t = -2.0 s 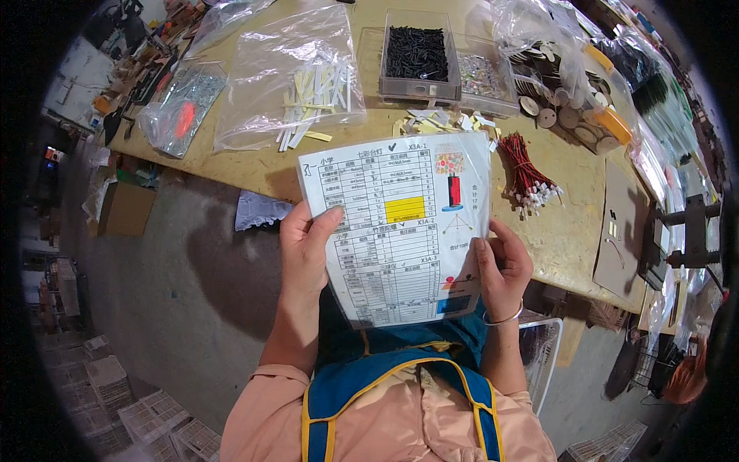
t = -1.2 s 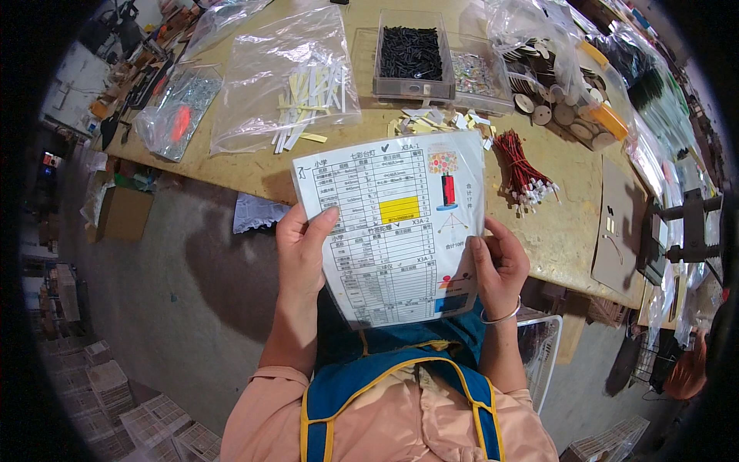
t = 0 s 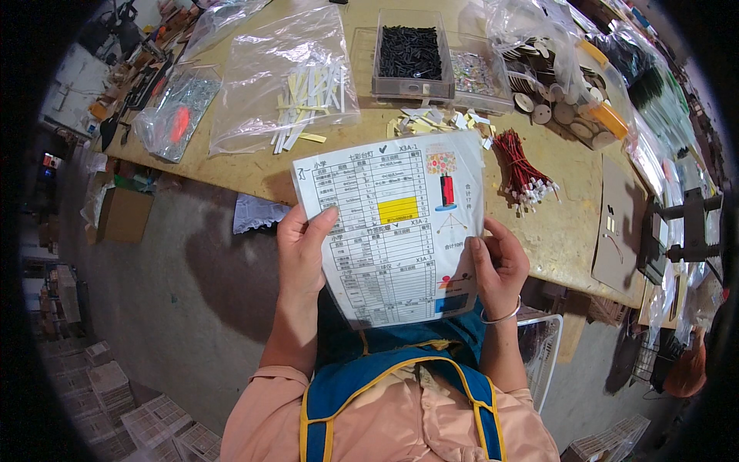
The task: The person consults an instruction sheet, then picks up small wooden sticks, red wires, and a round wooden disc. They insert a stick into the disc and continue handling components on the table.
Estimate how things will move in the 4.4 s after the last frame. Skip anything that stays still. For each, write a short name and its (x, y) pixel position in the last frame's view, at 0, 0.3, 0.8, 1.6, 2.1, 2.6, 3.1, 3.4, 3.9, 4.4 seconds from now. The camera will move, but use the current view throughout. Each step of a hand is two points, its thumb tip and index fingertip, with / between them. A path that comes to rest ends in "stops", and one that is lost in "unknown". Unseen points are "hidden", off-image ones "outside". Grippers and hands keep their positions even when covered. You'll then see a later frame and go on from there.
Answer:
laminated instruction sheet: (393, 229) (393, 229) (393, 230) (394, 231) (394, 234) (235, 253) (240, 257) (246, 244) (242, 238) (240, 238)
left hand: (330, 212)/(338, 196) (331, 212)/(338, 196) (334, 214)/(339, 197) (341, 215)/(343, 197) (340, 215)/(342, 198) (170, 263)/(182, 246) (181, 274)/(190, 269) (194, 257)/(202, 251) (204, 246)/(208, 238) (204, 247)/(207, 239)
right hand: (471, 241)/(482, 220) (472, 242)/(482, 219) (472, 242)/(483, 218) (472, 242)/(482, 219) (474, 242)/(484, 219) (359, 179)/(342, 167) (302, 152)/(300, 141) (292, 144)/(284, 137) (282, 145)/(278, 139) (290, 136)/(286, 131)

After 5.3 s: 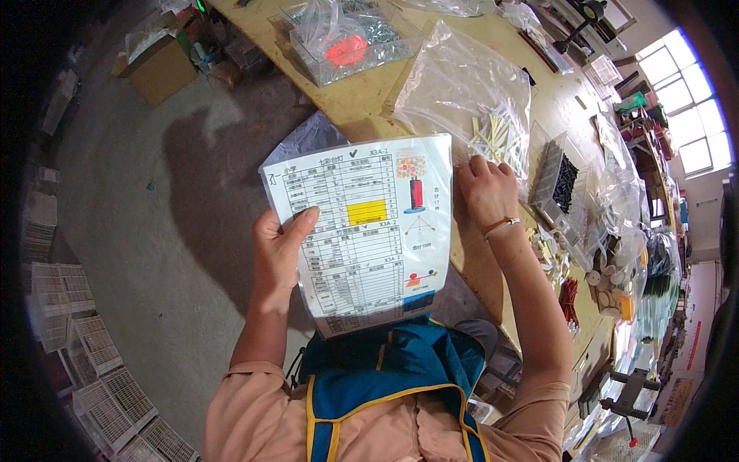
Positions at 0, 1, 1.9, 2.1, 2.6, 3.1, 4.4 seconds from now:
laminated instruction sheet: (365, 234) (370, 233) (376, 234) (376, 237) (409, 259) (429, 276) (438, 283)
long thin pale yellow strip: hidden hidden (515, 209) (521, 218) (562, 275) (585, 344) (581, 347)
left hand: (311, 211)/(316, 201) (314, 210)/(319, 199) (321, 208)/(322, 192) (323, 211)/(326, 194) (363, 225)/(367, 209) (392, 243)/(395, 226) (402, 250)/(410, 233)
right hand: (465, 180)/(467, 178) (482, 186)/(476, 167) (548, 230)/(542, 225) (553, 246)/(549, 237) (573, 310)/(578, 302) (575, 368)/(580, 365) (556, 371)/(569, 363)

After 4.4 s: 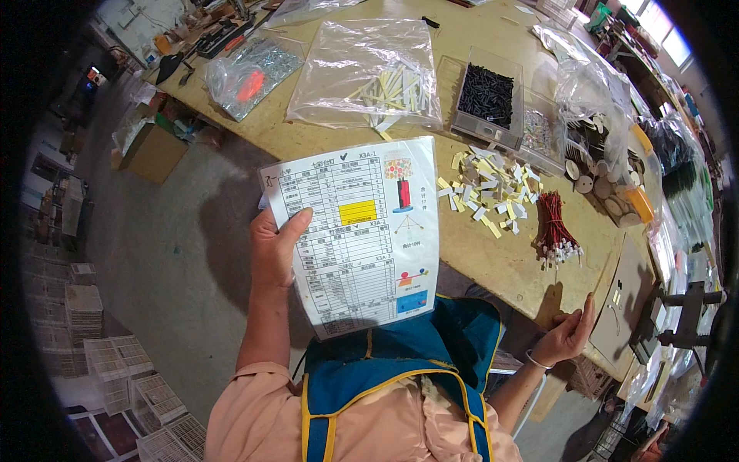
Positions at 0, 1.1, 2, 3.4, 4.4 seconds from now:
laminated instruction sheet: (358, 237) (340, 234) (347, 240) stops
long thin pale yellow strip: (602, 274) (641, 296) (637, 292) (604, 322) (599, 324)
left hand: (305, 214)/(310, 199) (281, 202)/(282, 189) (293, 205)/(289, 190) (291, 206)/(294, 194) (298, 206)/(301, 189)
right hand: (580, 312)/(593, 297) (634, 323)/(637, 313) (626, 320)/(630, 309) (625, 328)/(620, 331) (602, 329)/(604, 323)

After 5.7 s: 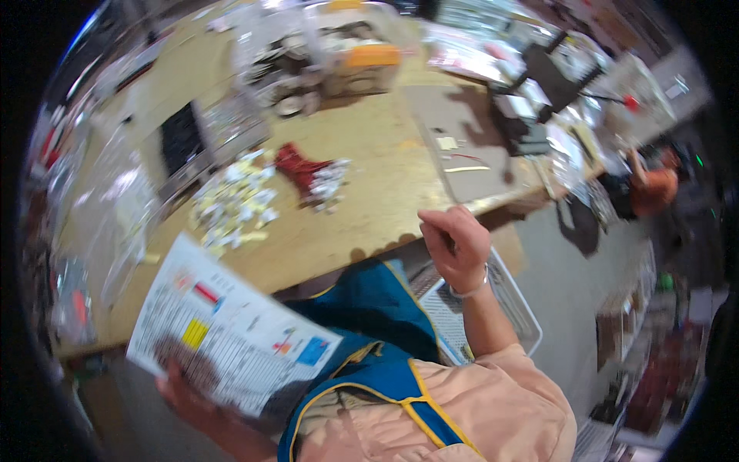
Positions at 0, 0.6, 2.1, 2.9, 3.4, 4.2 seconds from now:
laminated instruction sheet: (229, 335) (240, 325) (247, 320) stops
left hand: (167, 360)/(168, 341) (199, 335)/(192, 319) (200, 332)/(196, 316) stops
right hand: (428, 224)/(425, 215) (309, 269)/(300, 243) (309, 272)/(303, 247) stops

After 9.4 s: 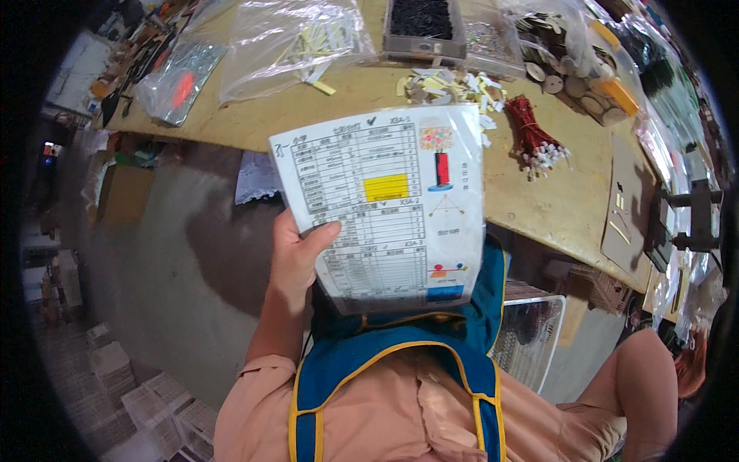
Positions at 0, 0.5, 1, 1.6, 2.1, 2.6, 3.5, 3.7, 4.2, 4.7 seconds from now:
laminated instruction sheet: (385, 209) (387, 209) (388, 215) (383, 213) (396, 215) (372, 198) (281, 163) (222, 167) (184, 140) (220, 103)
left hand: (334, 226)/(337, 198) (336, 225)/(341, 196) (339, 230)/(340, 199) (334, 231)/(335, 203) (345, 229)/(347, 197) (314, 221)/(309, 187) (229, 161)/(229, 149) (164, 186)/(168, 175) (132, 163)/(133, 147) (182, 91)/(178, 80)
right hand: (590, 235)/(602, 202) (534, 225)/(540, 196) (521, 226)/(526, 200) (509, 225)/(514, 203) (587, 275)/(606, 262) unknown

